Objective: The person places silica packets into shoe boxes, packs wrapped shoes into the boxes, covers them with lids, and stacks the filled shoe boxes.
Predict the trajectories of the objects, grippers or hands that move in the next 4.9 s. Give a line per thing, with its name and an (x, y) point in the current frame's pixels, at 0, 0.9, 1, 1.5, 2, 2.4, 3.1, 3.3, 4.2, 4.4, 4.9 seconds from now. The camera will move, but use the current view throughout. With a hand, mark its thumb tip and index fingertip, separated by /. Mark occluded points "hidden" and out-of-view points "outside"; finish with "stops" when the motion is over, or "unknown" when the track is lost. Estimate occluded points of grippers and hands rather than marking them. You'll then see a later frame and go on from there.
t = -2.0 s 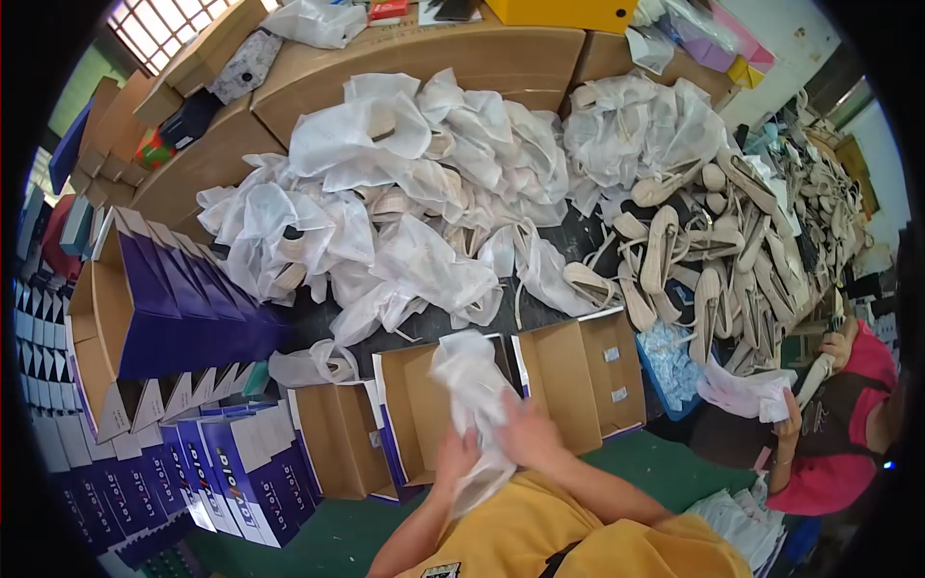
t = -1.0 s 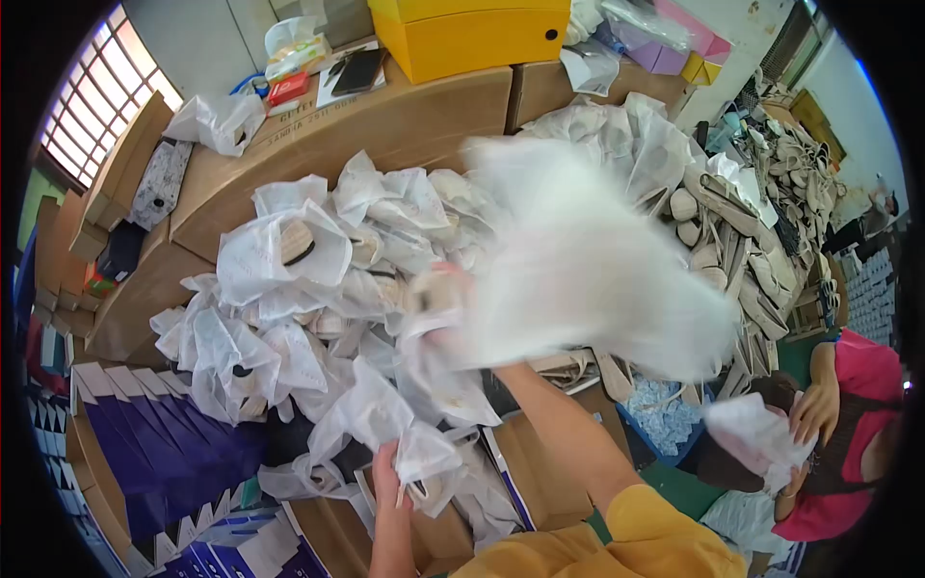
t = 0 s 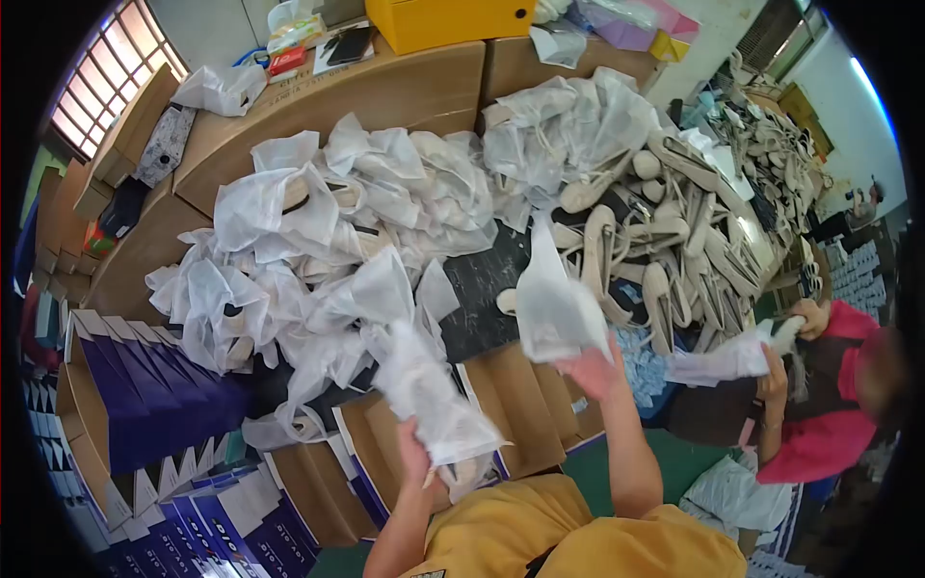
purple Laviola shoe box: (318, 494) (318, 494) (318, 494) (318, 494) (318, 494) (336, 485) (355, 470) (357, 473) outside (177, 562) (173, 555)
purple Laviola shoe box: (397, 441) (397, 441) (397, 441) (397, 441) (397, 441) (423, 452) (423, 450) (423, 450) outside (200, 566) (194, 558)
purple Laviola shoe box: (528, 407) (528, 407) (528, 407) (528, 407) (528, 407) (528, 407) (531, 419) (524, 416) (265, 557) (230, 550) (230, 558)
purple Laviola shoe box: (108, 419) (108, 419) (108, 419) (108, 419) (108, 419) (108, 419) (108, 419) (108, 419) (108, 419) (108, 419) (93, 398)
shoe in white bag: (437, 405) (557, 377) (557, 377) (557, 377) (557, 377) (557, 377) hidden hidden hidden hidden hidden
shoe in white bag: (358, 296) (358, 311) (361, 320) (393, 470) (327, 477) (343, 489) hidden hidden hidden hidden hidden
shoe in white bag: (556, 303) (564, 367) (564, 367) (564, 367) (564, 367) (564, 367) hidden hidden hidden hidden hidden
shoe in white bag: hidden (552, 142) (546, 158) (482, 367) (330, 471) (350, 483) hidden hidden hidden hidden hidden
left hand: (413, 418)/(430, 404) (351, 293)/(361, 288) (352, 301)/(364, 294) (364, 481)/(393, 468) (343, 509)/(329, 488) (318, 508)/(290, 493) (383, 477)/(339, 466) (382, 473)/(340, 466) outside outside (95, 511)/(100, 487)
right hand: (587, 334)/(559, 322) (542, 152)/(571, 152) (534, 171)/(558, 171) (512, 386)/(482, 390) (338, 508)/(336, 488) (437, 453)/(449, 442) (532, 435)/(546, 411) (541, 412)/(544, 404) outside outside/(246, 577) (119, 405)/(128, 373)

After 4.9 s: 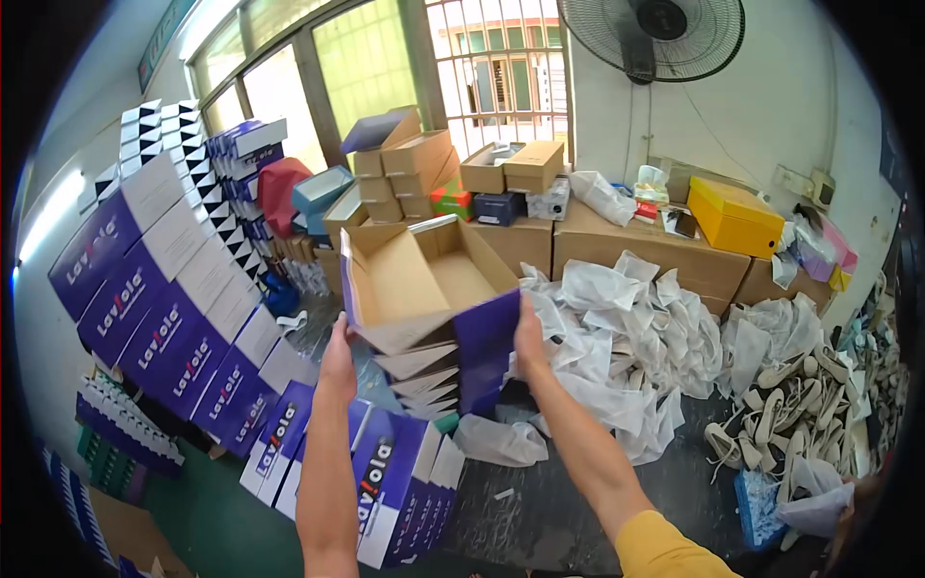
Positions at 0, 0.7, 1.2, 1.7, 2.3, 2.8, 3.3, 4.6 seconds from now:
purple Laviola shoe box: (431, 340) (507, 385) (492, 512) (529, 501) stops
purple Laviola shoe box: (431, 311) (512, 357) (592, 523) (594, 522) (602, 519) (610, 503) stops
purple Laviola shoe box: (429, 277) (511, 321) (608, 516) (682, 504) (698, 506) stops
small silica packets: hidden hidden hidden hidden hidden (785, 502) (668, 492) (674, 458)
small silica packets: hidden hidden hidden hidden hidden (785, 504) (732, 486) (721, 488)
left hand: (339, 316)/(356, 317) (378, 404)/(402, 380) (485, 529)/(490, 520) (565, 534)/(552, 520) (565, 532)/(554, 519) (638, 504)/(627, 484) (669, 490)/(668, 488) (595, 408)/(606, 388)
right hand: (531, 300)/(534, 295) (686, 355)/(651, 337) (667, 535)/(672, 520) (734, 509)/(736, 496) (760, 515)/(767, 508) (777, 497)/(780, 493) (743, 485)/(742, 484) (723, 395)/(723, 390)

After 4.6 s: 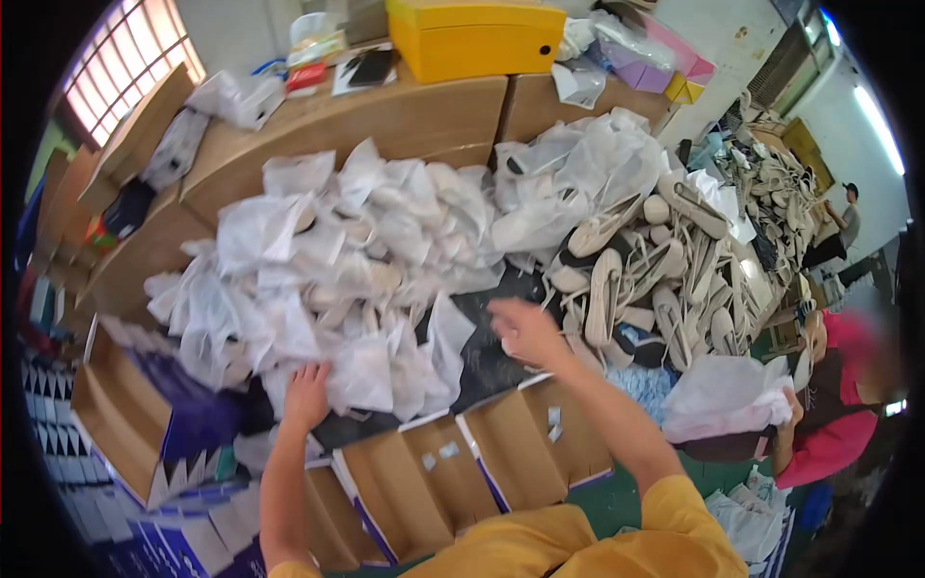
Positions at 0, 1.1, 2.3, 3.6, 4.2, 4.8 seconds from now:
shoe in white bag: (340, 373) (436, 454) hidden (443, 468) stops
shoe in white bag: hidden (415, 374) (454, 433) (559, 421) stops
shoe in white bag: hidden hidden (601, 354) (567, 416) stops
shoe in white bag: hidden hidden (330, 422) (367, 415) (373, 533) (356, 503)
shoe in white bag: hidden hidden hidden (517, 314) (434, 482) (362, 502)
left hand: (324, 394)/(325, 362) (436, 488)/(425, 471) (438, 448)/(462, 436) (352, 413)/(347, 383) (348, 542)/(365, 529) (382, 544)/(364, 515)
right hand: (496, 326)/(495, 312) (457, 479)/(449, 465) (611, 403)/(591, 383) (540, 289)/(533, 283) (443, 500)/(440, 475) (372, 525)/(383, 494)

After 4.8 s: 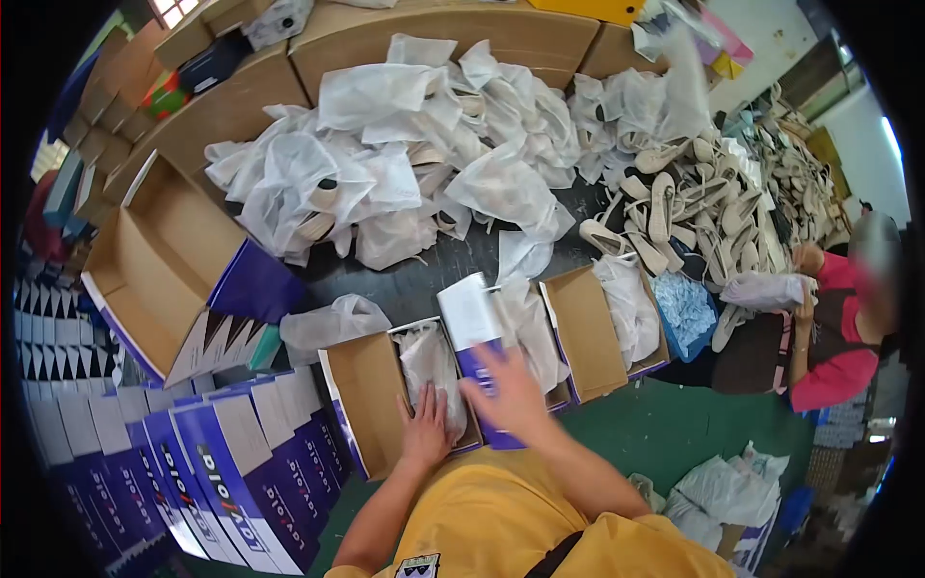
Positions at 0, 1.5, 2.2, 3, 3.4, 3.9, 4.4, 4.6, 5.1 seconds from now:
purple Laviola shoe box: (397, 397) (477, 361) (146, 554) (130, 507) stops
purple Laviola shoe box: (503, 354) (517, 353) (171, 534) (163, 519) stops
purple Laviola shoe box: (604, 325) (573, 340) (212, 528) (178, 491) stops
purple Laviola shoe box: hidden hidden hidden (182, 263) (403, 344) (376, 397) stops
purple Laviola shoe box: hidden hidden hidden (161, 245) (411, 343) (510, 361) (482, 354) (491, 353) (493, 352)
purple Laviola shoe box: (173, 260) (173, 260) (173, 260) (154, 230) (417, 328) (517, 343) (604, 326) stops
left hand: (452, 429)/(440, 390) (461, 364)/(435, 373) (138, 529)/(132, 520) (260, 441)/(262, 424) (345, 423)/(343, 393) (436, 403)/(397, 388) (438, 401)/(428, 380) (448, 402)/(435, 380) (576, 350)/(557, 331)
right hand: (478, 376)/(490, 340) (592, 333)/(589, 332) outside/(253, 531) (247, 207)/(243, 189) (532, 351)/(535, 331) (599, 345)/(604, 346) (683, 321)/(688, 313) (689, 311)/(695, 303) (688, 307)/(686, 300)

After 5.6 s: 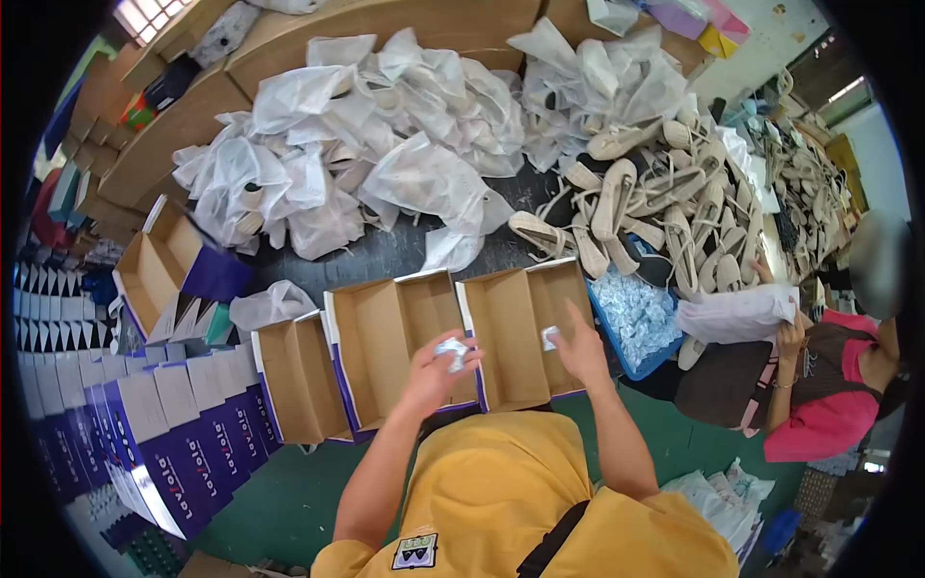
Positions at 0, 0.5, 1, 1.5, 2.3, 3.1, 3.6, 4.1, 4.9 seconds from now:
small silica packets: (549, 338) (566, 361) stops
small silica packets: (452, 351) (407, 366) (330, 330) (298, 397) stops
white shoe bag: (455, 246) (455, 246) (455, 246) (458, 212) (492, 227) (472, 182) (453, 164) (493, 259) (493, 386)
left hand: (455, 347)/(464, 337) (421, 352)/(425, 351) (346, 312)/(332, 299) (448, 223)/(438, 226) (455, 301)/(445, 284) (484, 278)/(479, 287) (473, 262)/(467, 259) (520, 383)/(509, 362) (510, 372)/(507, 370)
right hand: (567, 325)/(565, 313) (639, 331)/(645, 324) (660, 322)/(663, 317) (558, 290)/(558, 278) (491, 304)/(485, 304) (489, 296)/(492, 280) (476, 275)/(475, 261) (534, 391)/(527, 382) (531, 396)/(529, 388)

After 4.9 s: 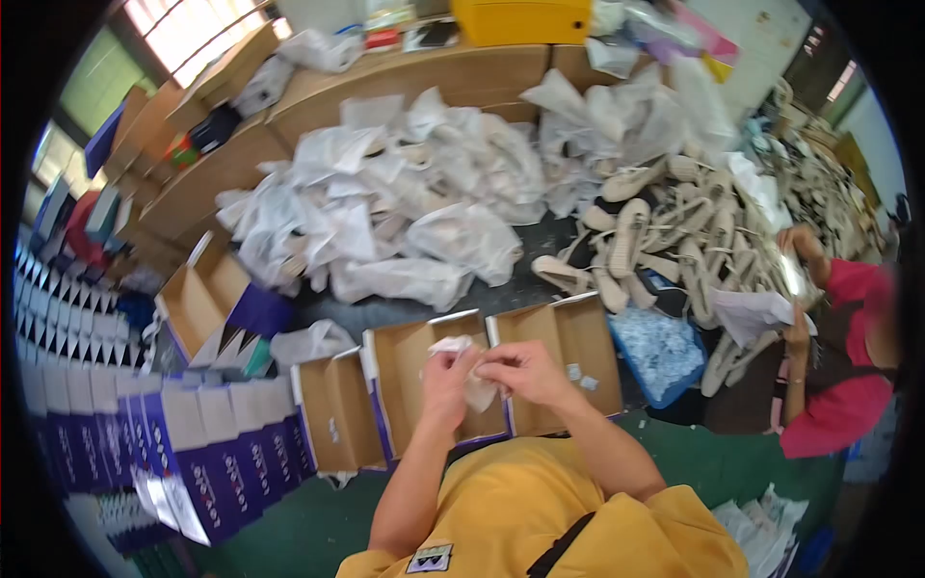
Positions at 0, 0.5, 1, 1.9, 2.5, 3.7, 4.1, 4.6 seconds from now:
white shoe bag: (465, 368) (377, 280) (359, 254) (410, 318) (361, 294) (387, 369) stops
beige flat shoe: (629, 237) (572, 232) (447, 339) (433, 342) (371, 338) (387, 374) stops
shoe in white bag: hidden hidden hidden (456, 116) (525, 87) (393, 365) stops
shoe in white bag: (397, 282) (397, 282) (397, 282) (397, 282) (397, 282) (338, 253) (314, 261) (449, 374)
shoe in white bag: hidden hidden hidden hidden (482, 93) (503, 122) (479, 195) (507, 387)
left hand: (479, 353)/(480, 355) (421, 272)/(422, 276) (383, 308)/(387, 295) (398, 405)/(407, 386) (345, 298)/(366, 296) (356, 271)/(358, 275) (332, 286)/(339, 281) (452, 373)/(463, 373)
right hand: (495, 373)/(493, 365) (554, 231)/(592, 225) (461, 391)/(445, 353) (418, 361)/(432, 331) (507, 108)/(531, 100) (504, 137)/(519, 138) (477, 208)/(480, 209) (500, 355)/(513, 320)

